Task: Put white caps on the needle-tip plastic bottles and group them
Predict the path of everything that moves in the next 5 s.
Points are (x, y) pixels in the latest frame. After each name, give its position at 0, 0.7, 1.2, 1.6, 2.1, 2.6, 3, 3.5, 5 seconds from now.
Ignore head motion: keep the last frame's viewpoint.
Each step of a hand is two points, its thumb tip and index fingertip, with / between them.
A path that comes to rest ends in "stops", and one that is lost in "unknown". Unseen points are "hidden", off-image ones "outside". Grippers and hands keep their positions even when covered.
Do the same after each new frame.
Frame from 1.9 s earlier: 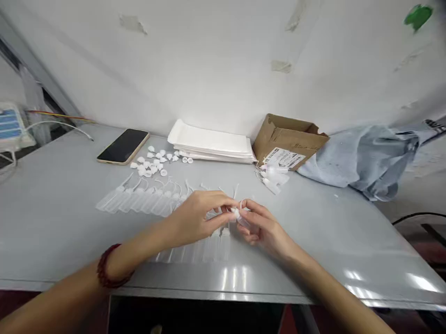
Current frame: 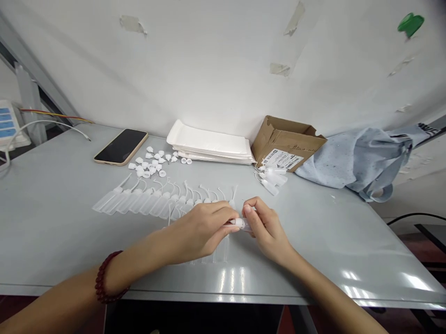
translucent needle-tip bottle: (246, 225) (243, 216) (243, 209) (239, 211) (237, 216) (239, 209) (235, 219) (243, 221) (247, 234)
white plastic cap: (238, 223) (236, 215) (238, 204) (233, 206) (231, 209) (234, 204) (228, 213) (237, 217) (241, 232)
left hand: (234, 226)/(237, 229) (234, 221)/(229, 218) (236, 218)/(234, 213) (228, 214)/(227, 225) (228, 225)/(225, 234) (229, 214)/(233, 219) (225, 221)/(220, 236) (234, 228)/(231, 234) (239, 234)/(237, 244)
right hand: (245, 207)/(245, 219) (244, 207)/(247, 213) (248, 206)/(239, 206) (238, 216)/(227, 201) (237, 208)/(229, 222) (240, 218)/(230, 196) (234, 221)/(218, 211) (241, 219)/(228, 223) (250, 235)/(235, 241)

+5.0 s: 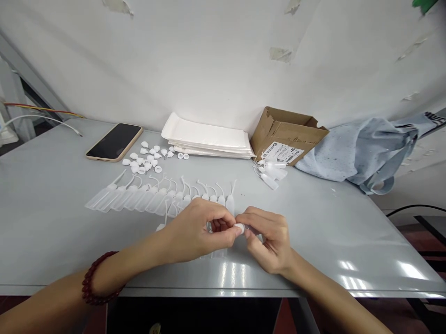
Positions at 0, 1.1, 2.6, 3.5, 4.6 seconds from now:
translucent needle-tip bottle: (246, 230) (244, 227) (245, 227) (262, 197) (275, 176)
white plastic cap: (239, 228) (237, 226) (238, 224) (257, 189) (265, 171)
left hand: (237, 230)/(235, 240) (232, 228)/(228, 237) (237, 228)/(232, 233) (215, 180)/(216, 192) (170, 150)/(173, 154)
right hand: (248, 231)/(233, 237) (247, 222)/(231, 232) (238, 203)/(231, 213) (250, 195)/(248, 196) (269, 175)/(268, 172)

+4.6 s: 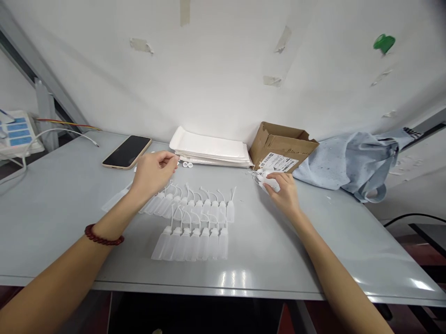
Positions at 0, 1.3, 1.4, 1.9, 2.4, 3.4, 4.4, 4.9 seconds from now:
translucent needle-tip bottle: (231, 212) (230, 213) (231, 213) (242, 201) (253, 202) (248, 223) stops
white plastic cap: hidden hidden hidden (192, 171) (220, 199) (238, 219) stops
left hand: (177, 159)/(180, 163) (166, 176)/(173, 175) (166, 176)/(174, 175) (194, 173)/(193, 171) (223, 202)/(223, 199) (240, 223)/(246, 223) (236, 222)/(247, 223) (239, 222)/(248, 220)
right hand: (266, 183)/(265, 180) (232, 226)/(225, 202) (231, 226)/(225, 202) (246, 213)/(237, 191) (255, 214)/(254, 201) (245, 218)/(244, 210) (238, 208)/(241, 211) (238, 201)/(241, 212)

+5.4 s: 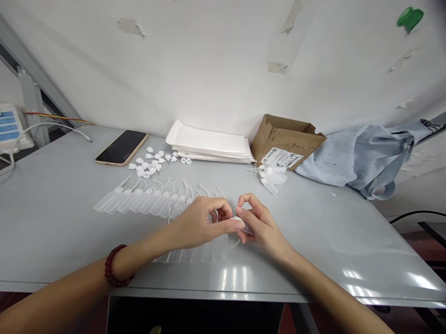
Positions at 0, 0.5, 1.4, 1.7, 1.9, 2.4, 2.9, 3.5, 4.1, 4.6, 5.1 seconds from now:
translucent needle-tip bottle: (247, 228) (247, 229) (246, 233) (245, 231) (246, 229) (246, 230) (247, 228) (253, 220) (249, 217) (242, 218) (242, 219)
white plastic cap: (237, 221) (238, 226) (238, 231) (238, 230) (238, 228) (239, 229) (241, 228) (239, 220) (236, 215) stops
left hand: (244, 223)/(232, 228) (238, 230)/(242, 232) (240, 235)/(228, 245) (236, 234)/(233, 238) (238, 233)/(236, 234) (242, 234)/(230, 242) (240, 232)/(237, 233) (237, 226)/(238, 222) (237, 218)/(241, 222) (236, 219)/(241, 227) (236, 221)/(232, 238)
right hand: (236, 206)/(239, 210) (234, 206)/(237, 210) (233, 207)/(236, 211) (232, 206)/(235, 211) (233, 206)/(235, 210) (239, 206)/(240, 208) (242, 204)/(242, 207) (264, 204)/(273, 198) (247, 219)/(239, 215) (244, 220)/(233, 214) (249, 211)/(243, 223)

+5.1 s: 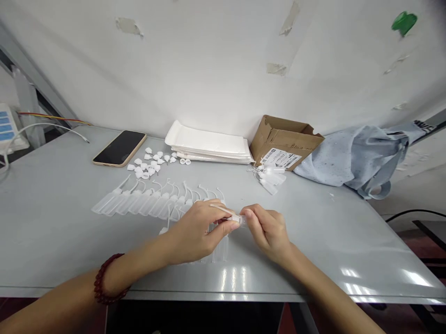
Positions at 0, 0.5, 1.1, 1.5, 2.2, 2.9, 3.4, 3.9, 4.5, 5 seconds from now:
translucent needle-tip bottle: (242, 220) (273, 171) (288, 177) (278, 177) (278, 177) (278, 177) (278, 177) (278, 177) (278, 177) hidden
white plastic cap: (236, 219) (265, 163) hidden hidden hidden hidden hidden hidden hidden hidden
translucent needle-tip bottle: (222, 250) (222, 250) (222, 250) (222, 250) (222, 250) (224, 246) (238, 231) (235, 214) (233, 212) (236, 215)
white plastic cap: hidden hidden hidden hidden hidden (162, 168) (186, 189) (222, 220) (225, 211) (224, 212)
left hand: (237, 221)/(233, 239) (216, 192)/(219, 194) (164, 157)/(167, 157) (154, 158)/(156, 160) (160, 171)/(152, 174) (164, 170)/(159, 174) (196, 182)/(191, 185) (226, 226)/(219, 220) (230, 214)/(224, 214) (228, 214)/(224, 215)
right hand: (249, 212)/(243, 223) (279, 173)/(270, 176) (286, 173)/(284, 163) (265, 185)/(260, 186) (232, 232)/(230, 228) (220, 274)/(224, 229) (238, 252)/(229, 215) (237, 227)/(232, 201) (239, 218)/(228, 205) (238, 221)/(232, 210)

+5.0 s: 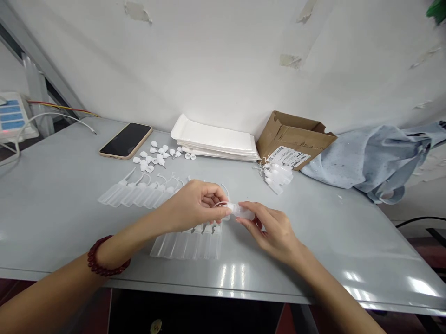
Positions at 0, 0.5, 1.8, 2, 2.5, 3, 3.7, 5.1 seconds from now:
translucent needle-tip bottle: (243, 212) (242, 216) (246, 218) (246, 217) (246, 218) (245, 218) (249, 218) (266, 174)
white plastic cap: (229, 209) (233, 213) (239, 215) (239, 215) (239, 215) (239, 217) (239, 215) (259, 168)
left hand: (233, 211)/(228, 212) (232, 219)/(230, 218) (244, 217)/(237, 228) (240, 222)/(243, 220) (241, 220)/(238, 230) (242, 217)/(239, 229) (235, 220)/(235, 224) (224, 190)/(221, 202)
right hand: (243, 218)/(237, 207) (241, 216)/(229, 219) (243, 217)/(238, 225) (244, 216)/(240, 225) (244, 215)/(241, 227) (245, 211)/(247, 225) (242, 199)/(249, 217) (271, 181)/(265, 171)

